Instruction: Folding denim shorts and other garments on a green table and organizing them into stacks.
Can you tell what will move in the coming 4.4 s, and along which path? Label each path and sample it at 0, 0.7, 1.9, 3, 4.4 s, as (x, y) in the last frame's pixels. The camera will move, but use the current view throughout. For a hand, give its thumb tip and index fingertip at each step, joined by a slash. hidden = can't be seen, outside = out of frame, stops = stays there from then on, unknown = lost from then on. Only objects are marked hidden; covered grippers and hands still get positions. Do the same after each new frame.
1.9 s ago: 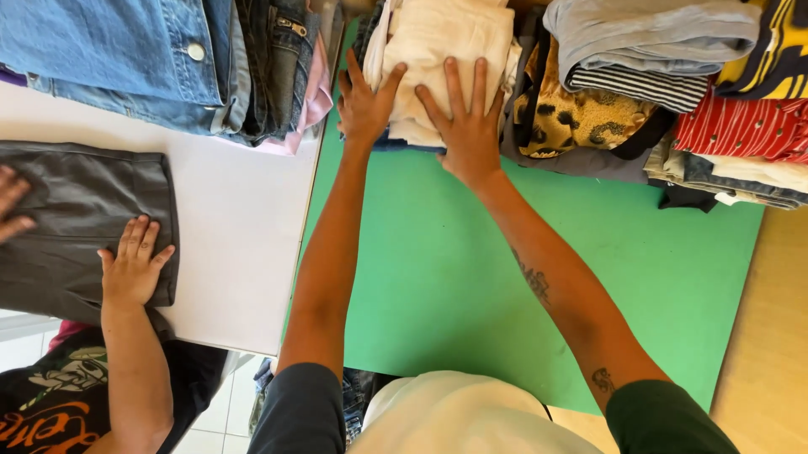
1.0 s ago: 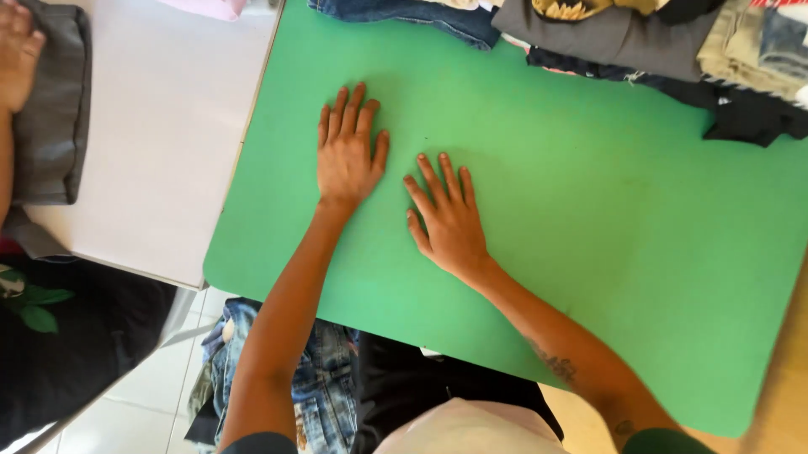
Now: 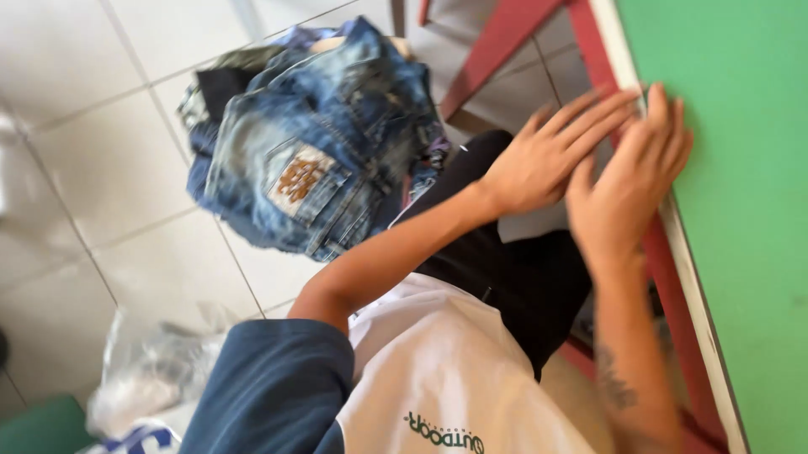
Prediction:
faded denim shorts with lace patches: (322, 145) (322, 145) (399, 150) outside (807, 204)
left hand: (580, 161)/(627, 110) (333, 233)/(289, 189) (461, 190)/(446, 182) outside outside
right hand: (587, 155)/(642, 100) (382, 211)/(383, 201) (426, 208)/(446, 181) outside outside

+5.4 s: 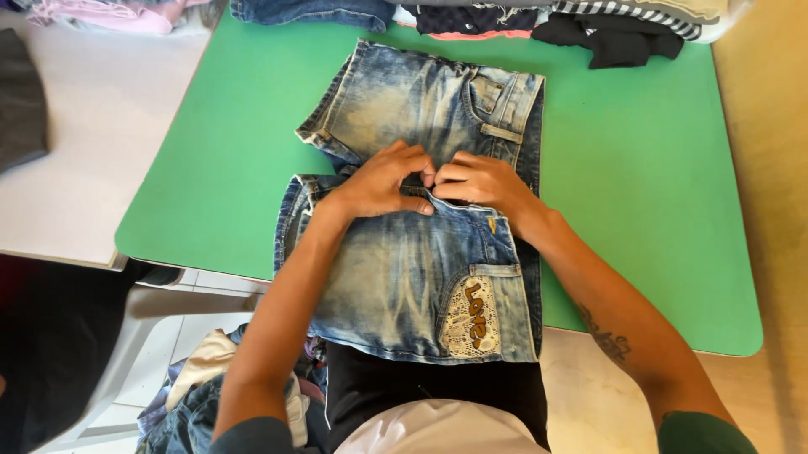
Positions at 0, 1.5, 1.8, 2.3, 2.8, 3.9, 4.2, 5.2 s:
faded denim shorts with lace patches: (417, 208) (400, 191) stops
left hand: (433, 218)/(428, 187) (482, 204)/(473, 201) (481, 203)/(475, 194) (484, 203)/(475, 190) (485, 203)/(474, 191) (481, 199)/(484, 180) (480, 197)/(484, 178) (480, 198)/(480, 185)
right hand: (441, 183)/(444, 200) (498, 197)/(493, 196) (496, 197)/(490, 196) (490, 193)/(482, 190) (488, 208)/(484, 188) (486, 193)/(489, 181) (485, 190)/(489, 179) (487, 202)/(491, 188)

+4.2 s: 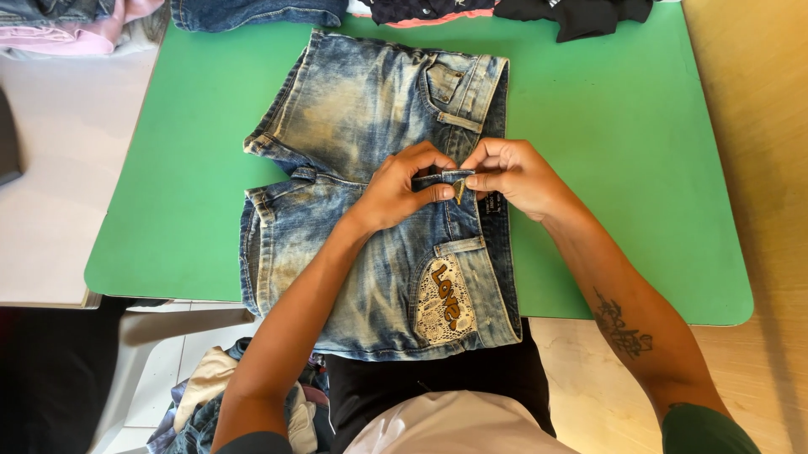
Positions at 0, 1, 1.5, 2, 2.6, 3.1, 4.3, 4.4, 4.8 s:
right hand: (463, 183)/(466, 171) (466, 195)/(468, 180) (464, 175)/(471, 145) (486, 178)/(469, 185) (473, 184)/(463, 181) (474, 175)/(465, 173) (463, 183)/(465, 170) (462, 181)/(462, 172) (468, 187)/(468, 185)

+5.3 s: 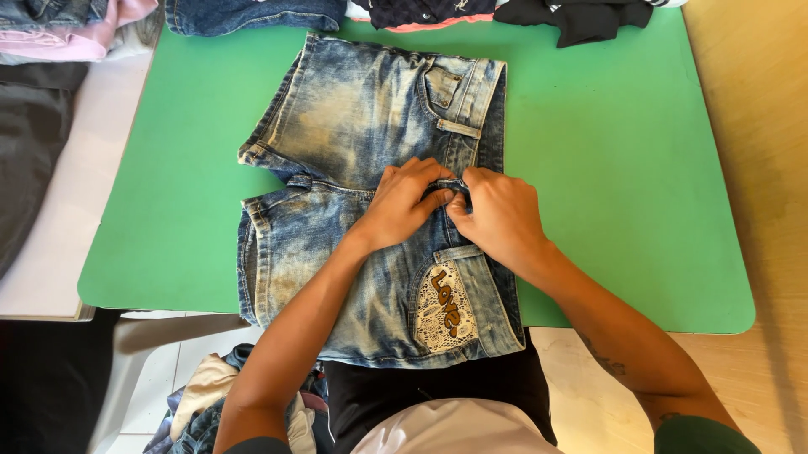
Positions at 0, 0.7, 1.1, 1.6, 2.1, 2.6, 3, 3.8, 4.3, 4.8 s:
faded denim shorts with lace patches: (375, 198) (377, 198) (378, 196) (376, 198) (378, 198) (377, 196) (375, 197) (402, 216) (439, 213) (462, 204)
left hand: (452, 194)/(454, 187) (451, 193)/(453, 189) (447, 189)/(451, 186) (453, 189)/(452, 186) (445, 186)/(451, 187) (456, 188)/(454, 175) (430, 169)/(427, 172) (360, 192)/(378, 168) (440, 139)/(401, 88) (504, 136)/(507, 86)
right hand: (460, 200)/(470, 193) (460, 197)/(470, 199) (507, 132)/(507, 131) (459, 198)/(469, 194) (456, 187)/(462, 193) (469, 190)/(475, 192) (454, 187)/(459, 174) (470, 265)/(460, 227) (455, 280)/(440, 239) (414, 257)/(420, 248)

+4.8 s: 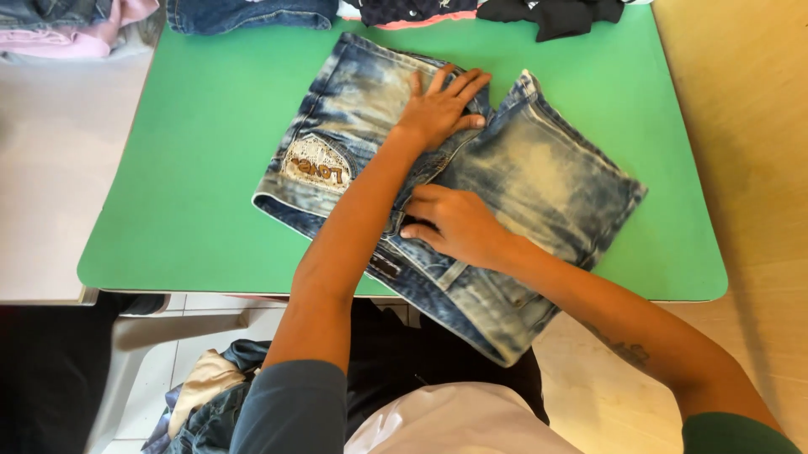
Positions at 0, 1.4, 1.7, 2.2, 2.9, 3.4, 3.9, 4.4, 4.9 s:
faded denim shorts with lace patches: (448, 187) (437, 200) (439, 201) (432, 198) (433, 181) (441, 194) (415, 107) (393, 270) (465, 95)
left hand: (486, 121)/(488, 75) (445, 163)/(442, 125) (446, 162)/(433, 115) (413, 131)/(402, 92) (352, 85)/(344, 67) (372, 116)/(340, 113) outside (286, 225)/(294, 219) outside
right hand: (403, 231)/(408, 224) (525, 152)/(536, 150) (524, 144)/(544, 108) (428, 117)/(430, 79) (481, 84)/(488, 47) (490, 113)/(505, 107) outside (456, 217)/(438, 196) outside

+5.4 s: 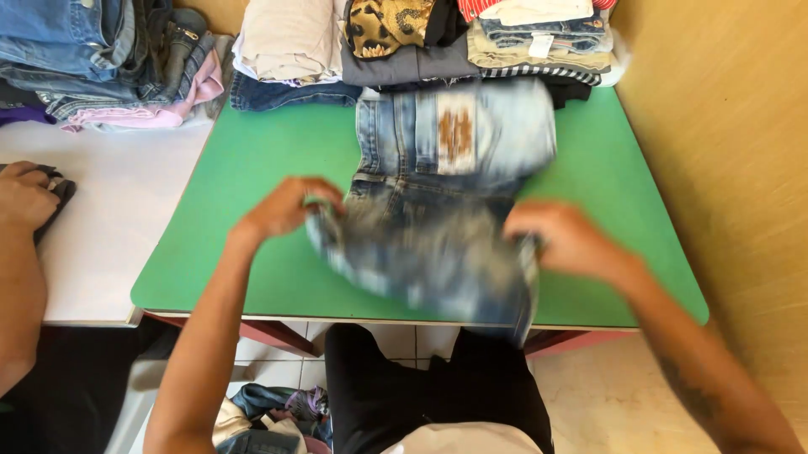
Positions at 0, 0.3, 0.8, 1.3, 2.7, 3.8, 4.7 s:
faded denim shorts with lace patches: (439, 202) (429, 221) (441, 222) (434, 221) (432, 222) (432, 235) (448, 219)
left hand: (325, 208)/(341, 210) (357, 186)/(368, 181) (399, 210)/(400, 183) (392, 210)/(393, 186) (475, 227)/(491, 197) (458, 205)/(459, 187) (417, 139)/(399, 119)
right hand: (536, 251)/(510, 240) (497, 312)/(489, 295) (514, 191)/(529, 165) (537, 193)/(536, 176) (525, 184)/(522, 160) (539, 177)/(552, 151) (461, 140)/(462, 124)

